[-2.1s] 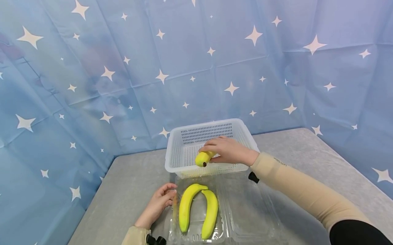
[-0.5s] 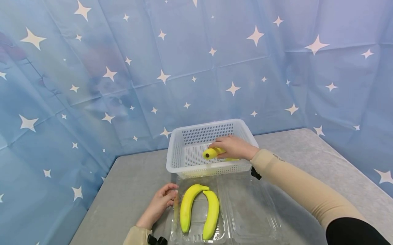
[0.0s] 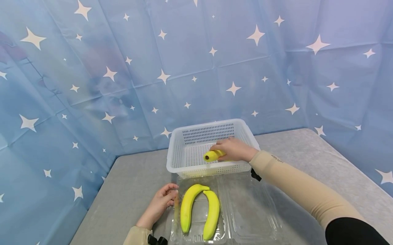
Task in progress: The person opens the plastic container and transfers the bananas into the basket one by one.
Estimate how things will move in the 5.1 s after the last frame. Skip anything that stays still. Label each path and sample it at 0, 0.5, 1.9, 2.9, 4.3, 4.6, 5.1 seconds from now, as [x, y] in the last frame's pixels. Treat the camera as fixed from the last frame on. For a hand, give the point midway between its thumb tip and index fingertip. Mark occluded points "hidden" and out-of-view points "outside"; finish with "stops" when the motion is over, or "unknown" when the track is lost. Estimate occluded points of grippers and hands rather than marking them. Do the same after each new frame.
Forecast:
right hand: [219, 157] [218, 157] [222, 160] [217, 150] [211, 211] [211, 216] [210, 221]

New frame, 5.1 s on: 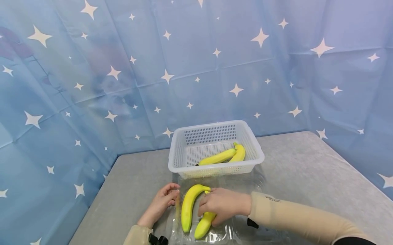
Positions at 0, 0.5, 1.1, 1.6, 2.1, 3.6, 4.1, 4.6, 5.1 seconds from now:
yellow banana: [209, 216] [207, 216] [204, 215] [204, 214] [203, 213] [202, 202] [202, 199] [203, 194] [206, 187]
right hand: [211, 222] [211, 221] [205, 219] [204, 217] [203, 217] [203, 206] [203, 202] [204, 197] [206, 191]

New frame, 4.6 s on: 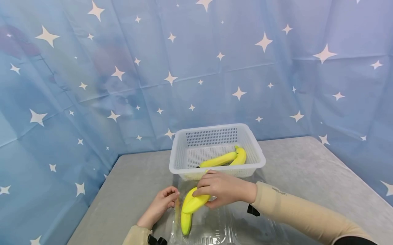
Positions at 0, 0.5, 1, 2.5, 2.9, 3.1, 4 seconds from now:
yellow banana: [203, 197] [206, 190] [205, 183] [210, 170] [210, 167] [210, 165] [210, 160]
right hand: [204, 200] [206, 193] [205, 186] [209, 172] [210, 170] [210, 168] [210, 162]

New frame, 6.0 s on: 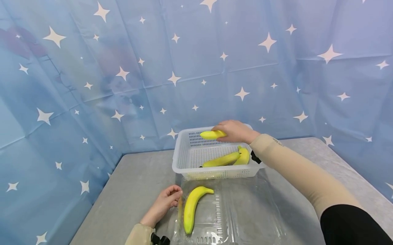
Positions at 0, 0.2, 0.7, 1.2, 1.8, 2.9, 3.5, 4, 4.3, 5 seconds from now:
yellow banana: [219, 134] [219, 133] [215, 133] [218, 137] [219, 139] [217, 144] [219, 149] [220, 150] [220, 151] [222, 153]
right hand: [220, 137] [220, 136] [217, 137] [220, 141] [221, 143] [221, 150] [223, 153] [224, 153] [224, 154] [222, 150]

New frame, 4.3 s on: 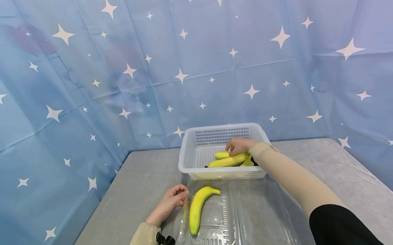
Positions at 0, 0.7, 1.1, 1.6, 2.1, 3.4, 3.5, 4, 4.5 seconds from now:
right hand: [232, 154] [230, 150] [226, 146] [220, 157] [212, 182] [203, 211] [203, 211] [204, 215] [204, 214]

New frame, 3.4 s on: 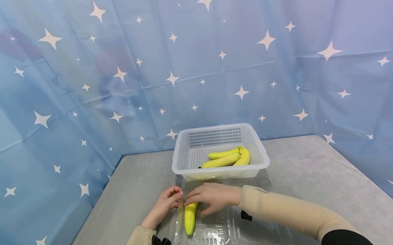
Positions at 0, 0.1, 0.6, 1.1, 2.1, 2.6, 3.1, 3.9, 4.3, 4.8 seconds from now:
yellow banana: [191, 208] [191, 208] [192, 209] [196, 209] [195, 204] [196, 206] [195, 203] [196, 199] [197, 198] [197, 196]
right hand: [198, 211] [197, 211] [198, 215] [199, 214] [200, 205] [199, 207] [199, 204] [200, 201] stops

